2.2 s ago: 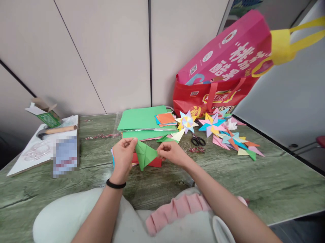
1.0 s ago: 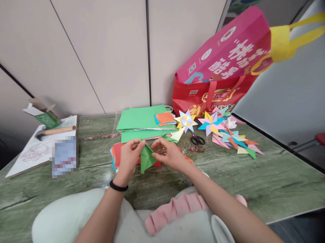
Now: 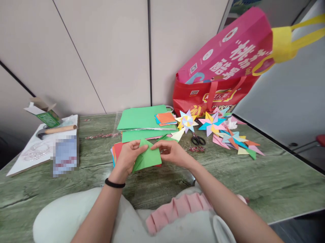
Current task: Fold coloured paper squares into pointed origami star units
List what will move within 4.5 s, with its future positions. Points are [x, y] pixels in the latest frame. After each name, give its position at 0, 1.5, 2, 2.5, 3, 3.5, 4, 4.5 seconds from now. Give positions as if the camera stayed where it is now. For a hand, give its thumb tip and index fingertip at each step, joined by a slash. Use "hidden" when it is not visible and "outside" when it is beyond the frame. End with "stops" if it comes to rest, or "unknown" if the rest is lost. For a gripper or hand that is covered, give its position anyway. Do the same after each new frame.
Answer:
green folded origami paper: [148, 156] [152, 151] [151, 150] [152, 149] [152, 149] [154, 146] [151, 146] [151, 146]
right hand: [158, 157]/[151, 150] [156, 149]/[159, 143] [160, 149]/[158, 145] [158, 147]/[160, 141] [157, 147]/[158, 143] [161, 143]/[161, 142] [157, 149]/[157, 146] [156, 150]/[153, 146]

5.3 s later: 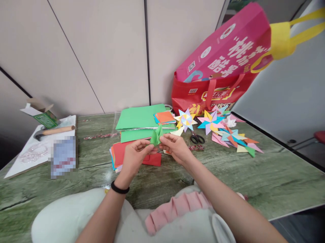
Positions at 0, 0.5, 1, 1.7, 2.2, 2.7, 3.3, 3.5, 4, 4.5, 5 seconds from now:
green folded origami paper: [156, 137] [156, 138] [155, 138] [153, 140] [150, 142] [150, 142] [150, 143] [150, 143] [149, 143] [148, 143] [151, 142]
left hand: [156, 145]/[151, 145] [158, 148]/[153, 142] [155, 146]/[151, 140] [157, 147]/[154, 146] [153, 146]/[148, 140] [155, 147]/[154, 145] [156, 146]/[155, 144] [156, 145]/[153, 141] [155, 145]/[153, 142] [154, 144]/[152, 143] [158, 148]/[158, 143]
right hand: [160, 139]/[161, 139] [161, 138]/[161, 139] [161, 138]/[161, 138] [158, 141]/[158, 141] [159, 145]/[152, 135] [157, 148]/[154, 139] [158, 147]/[155, 139] [158, 146]/[154, 139] [158, 144]/[151, 137] [157, 146]/[150, 142] [158, 143]/[159, 143]

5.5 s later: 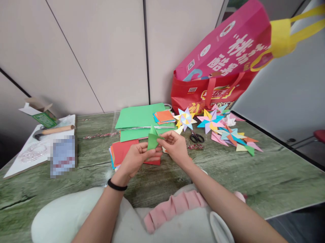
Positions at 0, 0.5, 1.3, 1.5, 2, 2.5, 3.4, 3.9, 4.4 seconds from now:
left hand: [159, 151]/[159, 144] [160, 149]/[158, 146] [158, 150]/[151, 156] [157, 149]/[152, 147] [153, 147]/[151, 147] [153, 146]/[152, 147] [153, 149]/[152, 147] [154, 151]/[155, 150] [150, 144]/[149, 138]
right hand: [157, 140]/[162, 138] [156, 142]/[159, 140] [155, 147]/[155, 143] [155, 146]/[155, 145] [157, 142]/[158, 132] [157, 144]/[158, 141] [155, 149]/[157, 145] [154, 150]/[156, 145] [154, 154]/[151, 144]

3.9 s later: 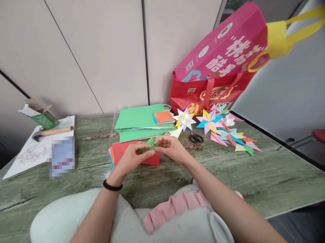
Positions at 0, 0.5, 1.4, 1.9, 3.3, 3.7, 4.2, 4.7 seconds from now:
green folded origami paper: [152, 142] [151, 145] [147, 153] [146, 153] [145, 145] [144, 144] [145, 145] [148, 143]
left hand: [154, 151]/[154, 151] [149, 145]/[148, 139] [152, 152]/[150, 150] [152, 151]/[150, 154] [149, 145]/[148, 142] [150, 146]/[149, 144] [153, 147]/[150, 140] [152, 153]/[153, 142]
right hand: [153, 151]/[155, 146] [153, 155]/[151, 145] [152, 158]/[146, 143] [152, 157]/[150, 148] [153, 148]/[152, 140] [154, 146]/[147, 136] [154, 142]/[149, 136] [155, 144]/[154, 136]

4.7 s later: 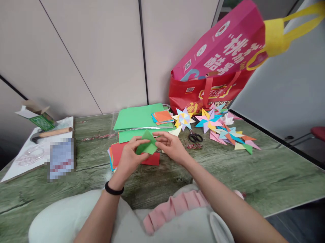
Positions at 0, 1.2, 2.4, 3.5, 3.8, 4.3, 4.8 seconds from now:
green folded origami paper: [147, 144] [149, 143] [153, 155] [149, 147] [150, 144] [150, 140] [149, 139]
left hand: [151, 153]/[152, 143] [150, 144]/[149, 139] [157, 151]/[150, 146] [152, 151]/[151, 148] [149, 144]/[152, 148] [153, 148]/[148, 140] [153, 146]/[146, 141]
right hand: [154, 144]/[153, 136] [155, 148]/[151, 140] [153, 144]/[156, 143] [153, 152]/[154, 150] [153, 149]/[156, 148] [154, 146]/[159, 142] [153, 149]/[160, 141]

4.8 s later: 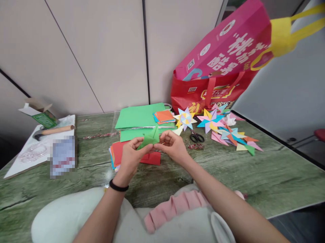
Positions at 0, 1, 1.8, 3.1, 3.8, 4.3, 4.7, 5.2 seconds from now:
green folded origami paper: [151, 138] [154, 137] [154, 142] [153, 138] [151, 143] [151, 144] [150, 146] [152, 144]
left hand: [155, 145]/[148, 139] [154, 144]/[153, 138] [158, 147]/[159, 143] [155, 144]/[157, 144] [158, 149]/[158, 145] [160, 154]/[159, 146] [160, 152]/[155, 147] [154, 157]/[158, 140]
right hand: [155, 148]/[162, 140] [157, 143]/[163, 137] [156, 142]/[160, 137] [155, 143]/[159, 135] [156, 145]/[155, 142] [158, 146]/[155, 143] [156, 150]/[152, 146] [159, 144]/[156, 140]

